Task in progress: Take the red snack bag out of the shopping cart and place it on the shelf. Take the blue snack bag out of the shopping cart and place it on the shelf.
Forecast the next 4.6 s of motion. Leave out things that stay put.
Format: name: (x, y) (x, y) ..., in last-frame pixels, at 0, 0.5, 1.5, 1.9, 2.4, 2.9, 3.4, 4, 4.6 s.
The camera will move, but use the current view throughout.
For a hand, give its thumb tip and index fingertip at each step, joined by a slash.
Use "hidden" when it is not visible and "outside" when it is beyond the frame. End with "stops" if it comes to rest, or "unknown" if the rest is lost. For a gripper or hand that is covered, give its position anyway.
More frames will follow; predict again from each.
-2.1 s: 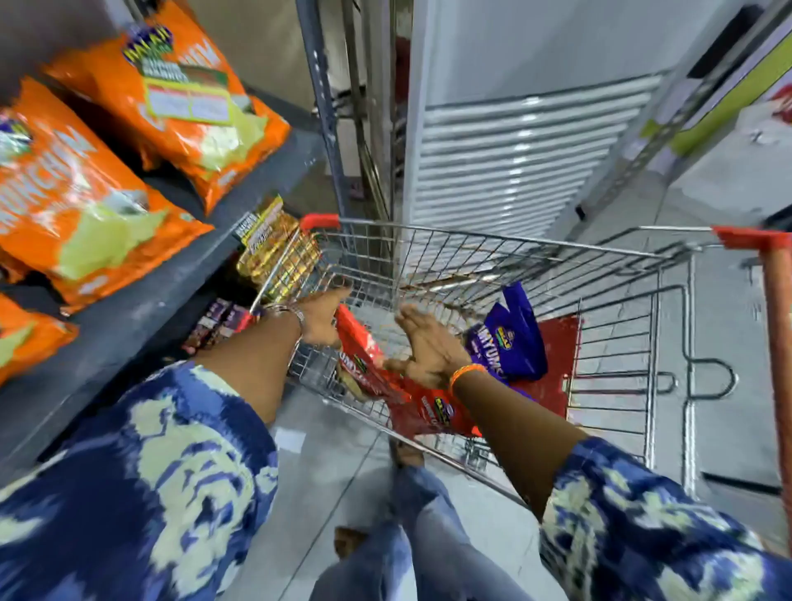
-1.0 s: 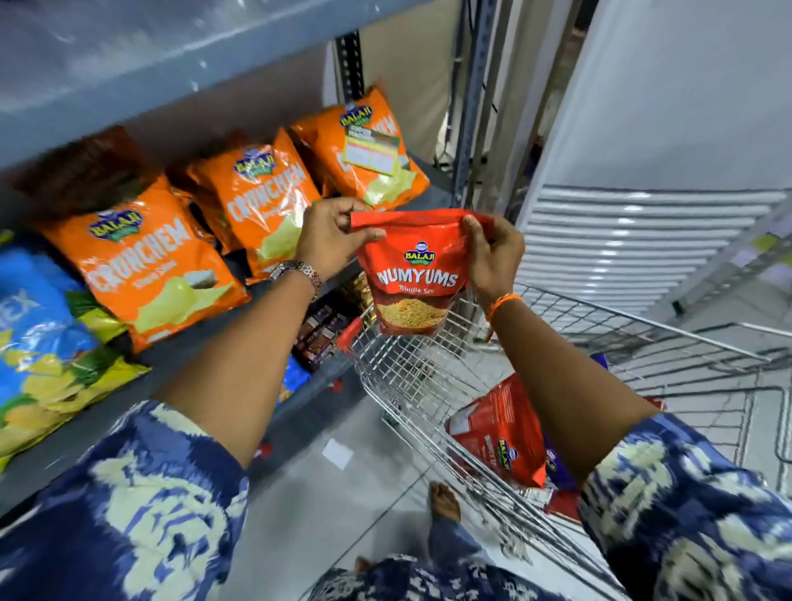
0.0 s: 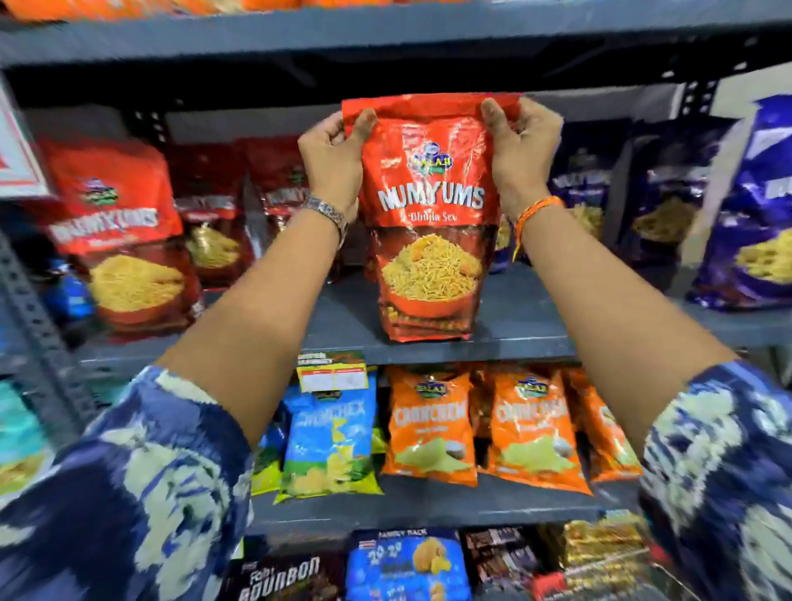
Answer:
red Numyums snack bag: (429, 217) (386, 209) (421, 234) stops
blue Numyums snack bag: outside outside outside outside outside outside outside outside (609, 201)
left hand: (372, 127)/(372, 126) (337, 148)/(331, 142) (560, 274)/(548, 243) (774, 587)/(767, 537) outside outside outside (775, 346)/(743, 351) (556, 97)/(551, 103)
right hand: (479, 107)/(480, 128) (421, 127)/(419, 124) (651, 223)/(657, 214) outside outside outside outside outside (690, 73)/(721, 78)

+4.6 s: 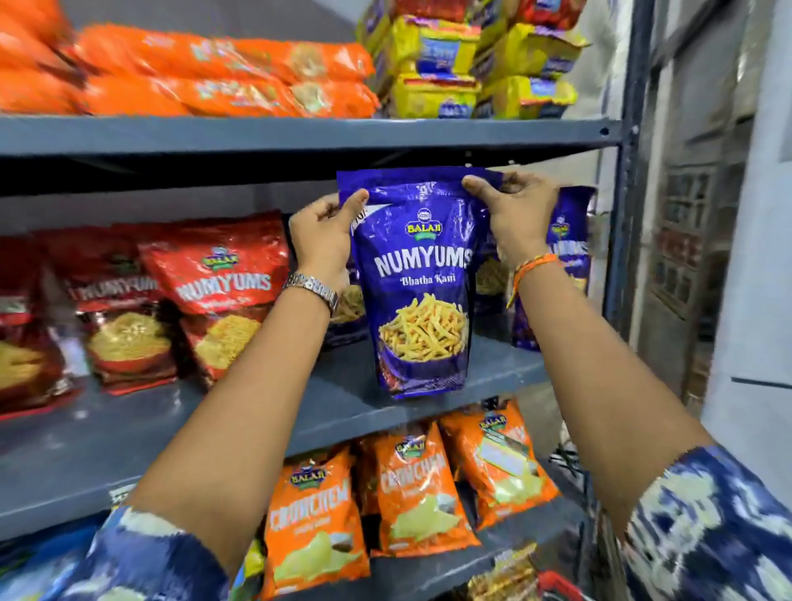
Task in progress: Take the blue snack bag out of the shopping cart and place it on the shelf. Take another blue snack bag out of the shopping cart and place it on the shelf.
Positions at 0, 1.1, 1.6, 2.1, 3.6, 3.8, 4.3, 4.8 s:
blue Numyums snack bag: (421, 283) (362, 287) stops
blue Numyums snack bag: hidden hidden hidden hidden outside outside (600, 397) (464, 263)
left hand: (364, 199)/(359, 204) (313, 237)/(296, 227) (526, 362)/(522, 339) outside outside outside (593, 472)/(559, 431) (473, 318)/(442, 315)
right hand: (458, 182)/(479, 187) (406, 222)/(430, 207) (612, 361)/(632, 332) outside outside outside (691, 326)/(689, 317) (505, 175)/(508, 167)

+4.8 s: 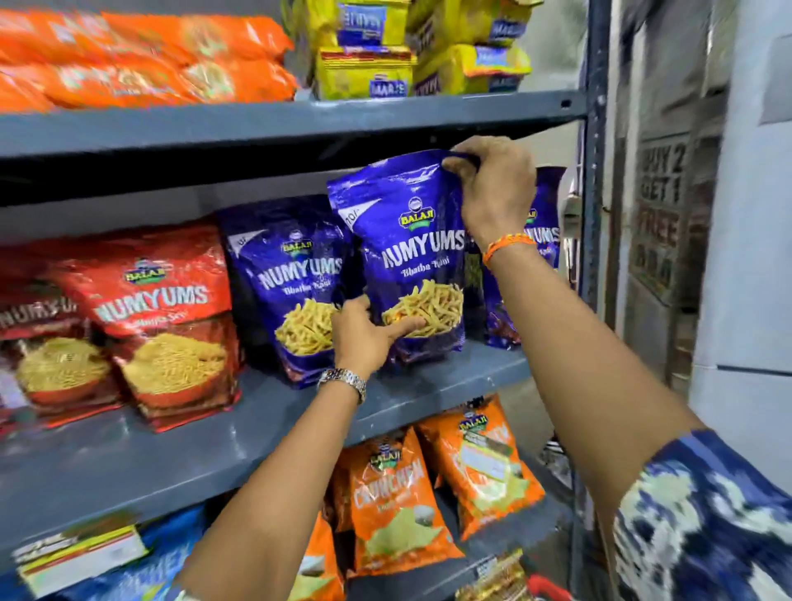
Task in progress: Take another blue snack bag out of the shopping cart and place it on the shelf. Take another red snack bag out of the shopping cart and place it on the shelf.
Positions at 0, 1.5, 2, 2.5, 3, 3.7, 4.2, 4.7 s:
blue Numyums snack bag: (415, 258) (382, 275) stops
red Numyums snack bag: outside outside outside outside outside (443, 437) outside outside
left hand: (426, 318)/(395, 316) outside/(585, 562) unknown
right hand: (448, 156)/(452, 146) outside outside outside outside (495, 327)/(505, 329) (40, 187)/(61, 186) (75, 340)/(129, 280)

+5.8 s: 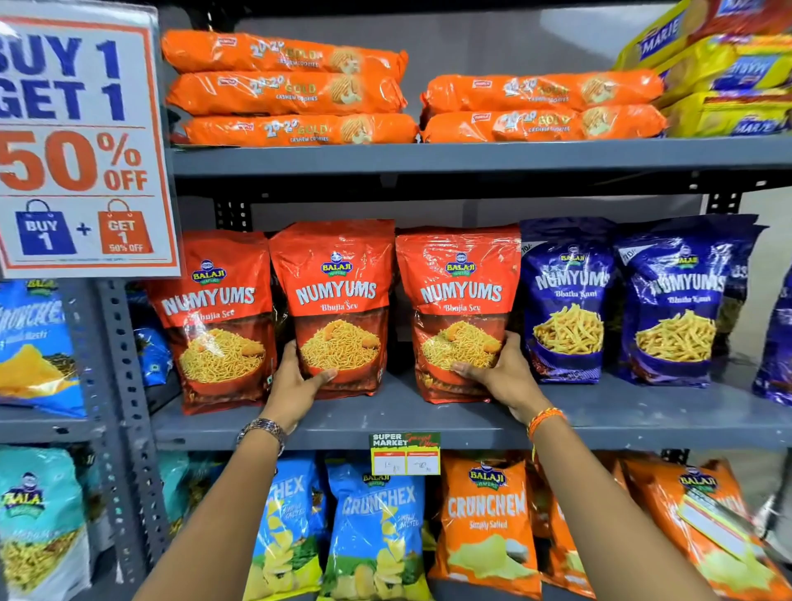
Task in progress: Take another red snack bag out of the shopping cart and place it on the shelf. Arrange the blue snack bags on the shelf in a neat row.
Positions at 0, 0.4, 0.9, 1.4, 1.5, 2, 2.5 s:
blue Numyums snack bag: (567, 301) (567, 301) (567, 301) (583, 294) (574, 297) (579, 304) (586, 310)
blue Numyums snack bag: (678, 301) (678, 301) (678, 301) (684, 301) (681, 300) (695, 306) (723, 311)
left hand: (335, 372)/(301, 339) (333, 375)/(311, 342) (373, 379)/(349, 347) (600, 367)/(530, 324) (590, 361)/(515, 327) (589, 368)/(537, 349) (593, 376)/(542, 357)
right hand: (454, 366)/(491, 336) (454, 366)/(490, 339) (562, 359)/(600, 339) (635, 353)/(732, 333) (633, 352)/(726, 331) (658, 364)/(719, 341) (677, 371)/(744, 345)

